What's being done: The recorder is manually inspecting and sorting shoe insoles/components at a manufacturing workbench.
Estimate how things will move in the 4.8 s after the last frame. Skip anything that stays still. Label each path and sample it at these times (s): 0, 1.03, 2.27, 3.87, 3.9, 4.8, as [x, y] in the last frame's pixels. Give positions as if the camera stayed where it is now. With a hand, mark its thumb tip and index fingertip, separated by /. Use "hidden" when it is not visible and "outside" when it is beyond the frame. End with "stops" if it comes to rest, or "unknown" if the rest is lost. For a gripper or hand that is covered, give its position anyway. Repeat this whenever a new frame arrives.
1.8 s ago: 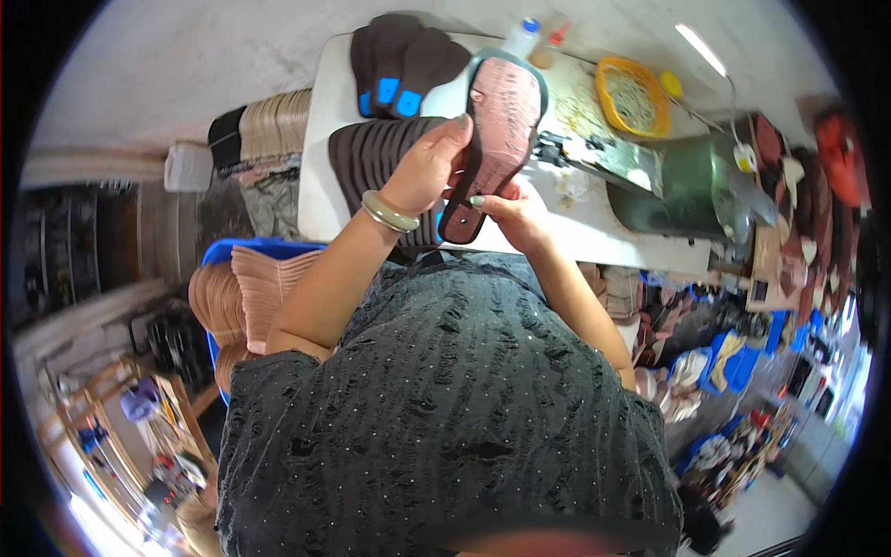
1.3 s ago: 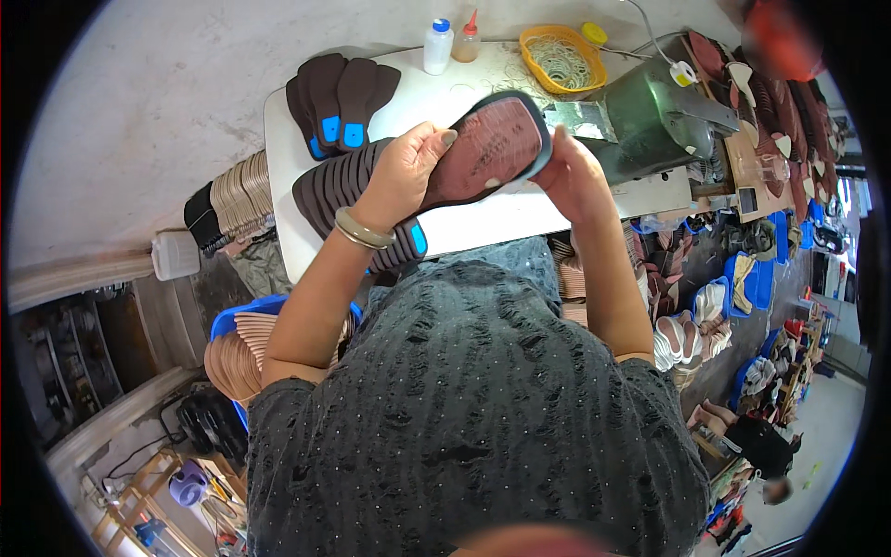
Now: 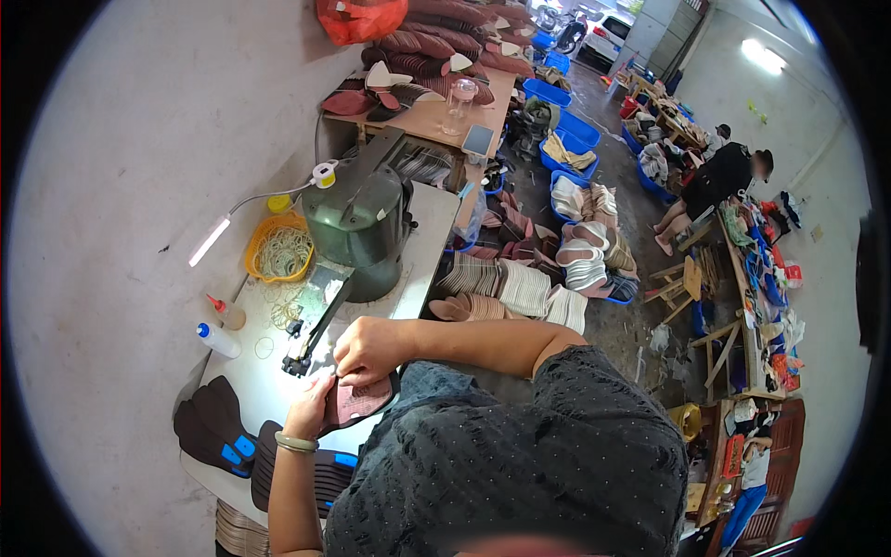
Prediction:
brown insole with pink underside and blue heel patch: [348, 400] [304, 371] [288, 370] [327, 379] [326, 379] [312, 401]
left hand: [330, 376]/[341, 376] [303, 362]/[291, 339] [283, 350]/[286, 335] [294, 356]/[282, 350] [292, 354]/[279, 349] [279, 392]/[263, 395]
right hand: [350, 380]/[353, 373] [332, 374]/[337, 388] [304, 355]/[313, 368] [322, 363]/[322, 368] [322, 367]/[322, 373] [301, 380]/[296, 380]

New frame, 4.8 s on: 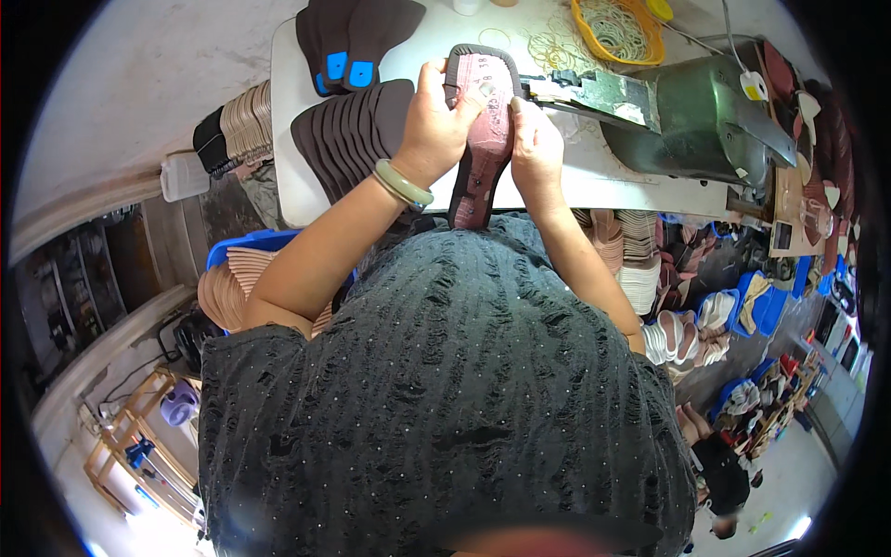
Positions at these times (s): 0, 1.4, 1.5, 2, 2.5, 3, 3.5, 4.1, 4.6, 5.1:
brown insole with pink underside and blue heel patch: [482, 128] [351, 19] [369, 27] [386, 36] stops
brown insole with pink underside and blue heel patch: [397, 118] [397, 118] [397, 118] [410, 139] [464, 125] [490, 137] [508, 100] [522, 93] [518, 73] [500, 71]
left hand: [491, 91]/[465, 69] [374, 47]/[340, 30] [368, 57]/[337, 39] [362, 152]/[366, 139] [448, 113]/[466, 114] [499, 109]/[505, 112] [532, 101]/[537, 82] [540, 98]/[552, 72] [541, 75]/[553, 70] [538, 67]/[555, 65]
right hand: [515, 111]/[507, 103] [477, 128]/[474, 118] [458, 151]/[460, 140] [418, 184]/[430, 150] [491, 156]/[480, 145] [563, 156]/[554, 148] [540, 151]/[526, 156] [539, 139]/[521, 145] [535, 108]/[515, 124] [539, 90]/[524, 103]

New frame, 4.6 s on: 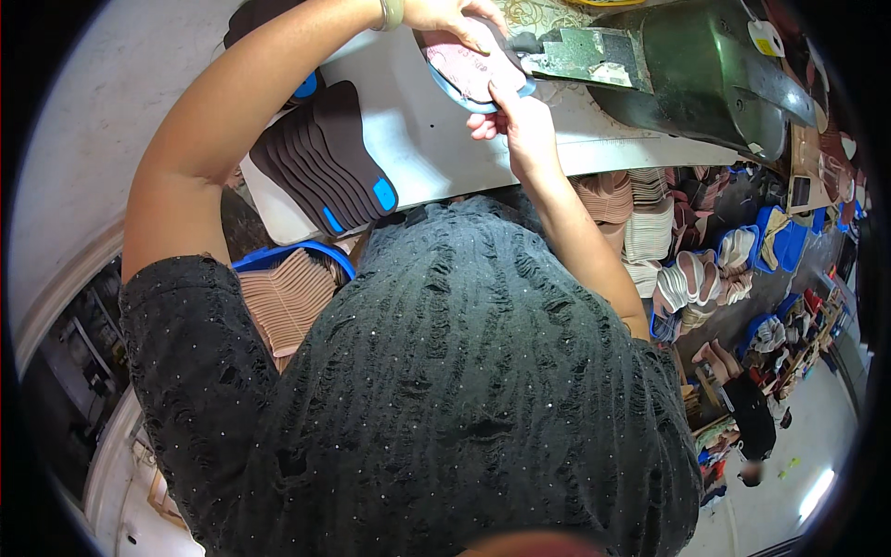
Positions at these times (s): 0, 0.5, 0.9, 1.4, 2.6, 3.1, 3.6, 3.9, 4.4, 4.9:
brown insole with pink underside and blue heel patch: [462, 50] [438, 56] [433, 83] [435, 100] [455, 115] [450, 156] [427, 156] [436, 112] [247, 63] [257, 39]
left hand: [489, 48]/[507, 35] [480, 42]/[505, 31] [478, 58]/[495, 44] [485, 53]/[496, 32] [436, 60]/[428, 47] [429, 101]/[411, 82] [396, 111]/[384, 85] [460, 165]/[467, 126] [274, 20]/[240, 22] [300, 95]/[284, 86]
right hand: [493, 85]/[475, 106] [494, 63]/[480, 80] [501, 74]/[491, 82] [491, 71]/[483, 83] [479, 129]/[477, 130] [486, 118]/[469, 100] [471, 134]/[456, 107] [483, 80]/[462, 74] [407, 139]/[411, 125] [395, 181]/[390, 138]

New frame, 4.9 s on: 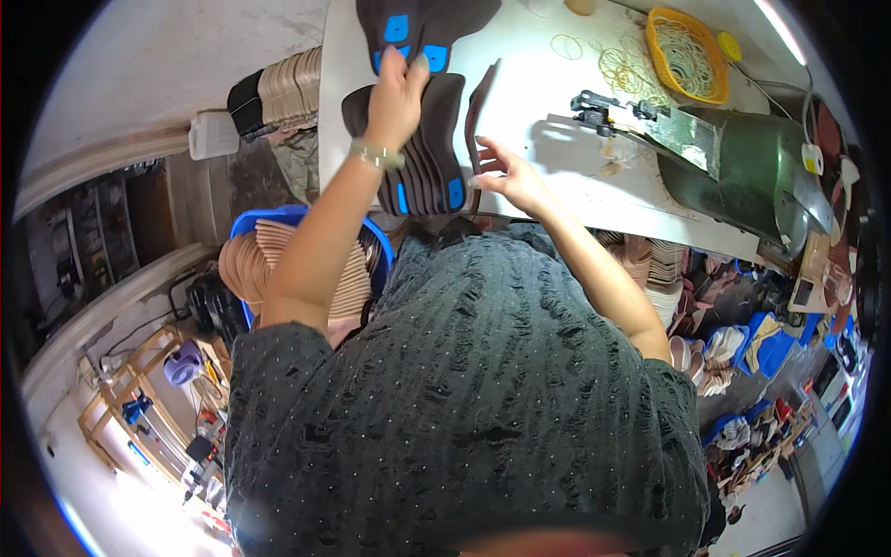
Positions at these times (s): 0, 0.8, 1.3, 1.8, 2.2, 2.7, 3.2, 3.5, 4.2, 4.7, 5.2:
brown insole with pink underside and blue heel patch: [475, 132] [581, 163] [582, 182] [578, 175] [605, 124] [626, 115] [636, 106] [622, 91] [608, 99] [602, 116] [607, 144]
left hand: [424, 65]/[406, 52] [571, 132]/[574, 133] [574, 156]/[574, 153] [568, 146]/[573, 150] [595, 114]/[601, 98] [623, 127]/[627, 110] [625, 123]/[622, 121] [614, 98]/[621, 93] [619, 105]/[626, 104] [622, 98]/[629, 95] [600, 103]/[597, 87]
right hand: [474, 183]/[478, 143] [618, 182]/[608, 167] [590, 162]/[593, 156] [593, 172]/[599, 160] [585, 183]/[561, 181] [601, 159]/[584, 147] [598, 156]/[580, 147] [598, 135]/[577, 136] [619, 123]/[601, 131] [609, 120]/[592, 128] [576, 151]/[566, 151]

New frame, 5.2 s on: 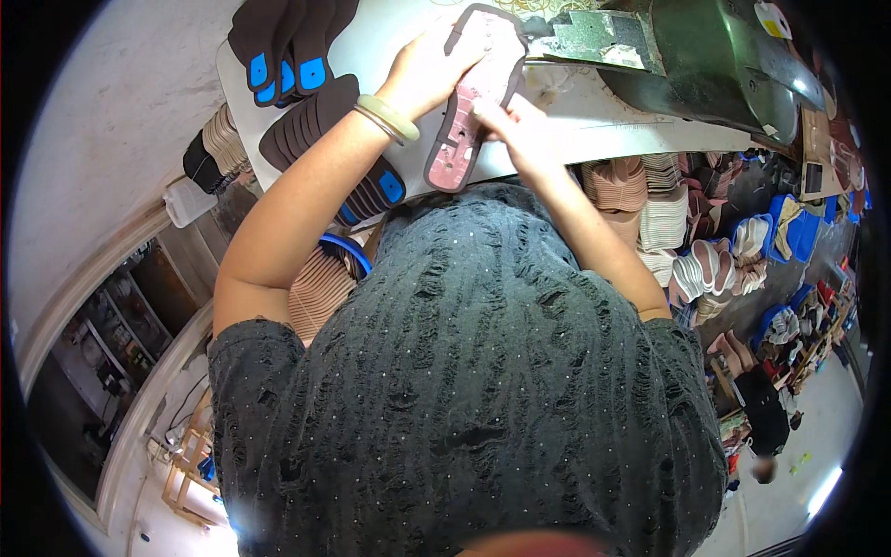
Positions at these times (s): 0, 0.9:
brown insole with pink underside and blue heel patch: [473, 97] [445, 94]
left hand: [482, 42]/[476, 24] [410, 42]/[415, 36]
right hand: [480, 104]/[476, 104] [451, 135]/[430, 125]

